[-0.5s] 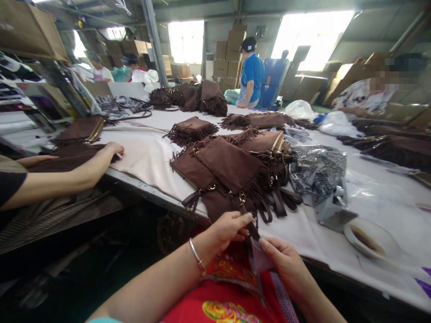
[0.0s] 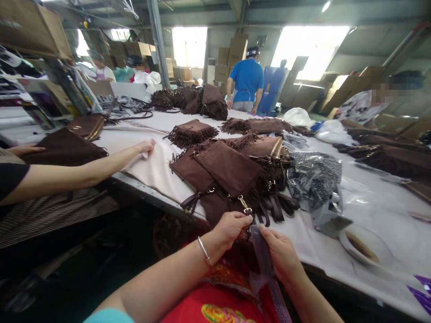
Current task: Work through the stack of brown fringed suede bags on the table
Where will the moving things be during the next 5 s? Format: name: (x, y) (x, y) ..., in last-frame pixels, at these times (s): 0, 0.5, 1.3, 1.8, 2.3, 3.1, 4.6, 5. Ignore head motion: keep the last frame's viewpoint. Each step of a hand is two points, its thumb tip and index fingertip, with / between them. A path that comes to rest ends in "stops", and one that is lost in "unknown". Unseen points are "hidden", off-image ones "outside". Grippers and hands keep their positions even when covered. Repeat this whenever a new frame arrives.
clear plastic strap sleeve: (265, 267) (258, 250) (258, 248) (254, 244) (244, 242) (250, 237) (218, 237) (218, 239)
left hand: (256, 217)/(250, 225) (244, 200)/(241, 210) (248, 202)/(248, 206) (244, 205)/(246, 210) (237, 207)/(242, 211) (236, 201)/(239, 203) (227, 206)/(232, 217) (225, 215)/(232, 230)
right hand: (259, 227)/(255, 235) (253, 217)/(251, 229) (254, 218)/(252, 232) (244, 201)/(244, 212) (246, 204)/(241, 210) (246, 239)/(244, 238) (239, 198)/(238, 202) (243, 190)/(242, 192)

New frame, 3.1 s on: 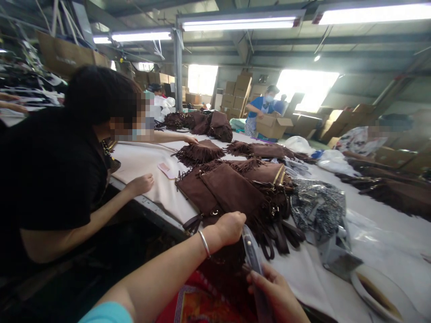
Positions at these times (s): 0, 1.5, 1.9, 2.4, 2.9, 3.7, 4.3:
clear plastic strap sleeve: (255, 269) (221, 266) (221, 268) (227, 260) (228, 270) (236, 262) (224, 281)
left hand: (241, 227)/(244, 229) (232, 231)/(236, 244) (230, 241)/(236, 259) (224, 292)/(220, 303) (240, 230)/(246, 249) unknown
right hand: (252, 272)/(248, 270) (244, 223)/(243, 227) (248, 215)/(246, 218) (255, 217)/(253, 219) (254, 217)/(252, 218) (253, 227)/(248, 227) (245, 243)/(239, 241)

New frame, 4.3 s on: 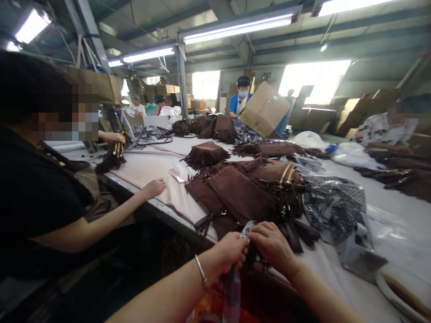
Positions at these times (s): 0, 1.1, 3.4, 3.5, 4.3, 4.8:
clear plastic strap sleeve: (234, 276) (229, 285) (234, 248) (236, 246) (230, 251) (233, 249)
left hand: (251, 238)/(249, 245) (247, 242)/(245, 255) (236, 248)/(237, 261) (235, 249)/(237, 262) (230, 256)/(232, 262) (229, 259)/(230, 262)
right hand: (254, 241)/(248, 238) (246, 243)/(246, 250) (309, 270)/(315, 278) (272, 264)/(277, 276) (229, 246)/(231, 251) (231, 247)/(234, 236)

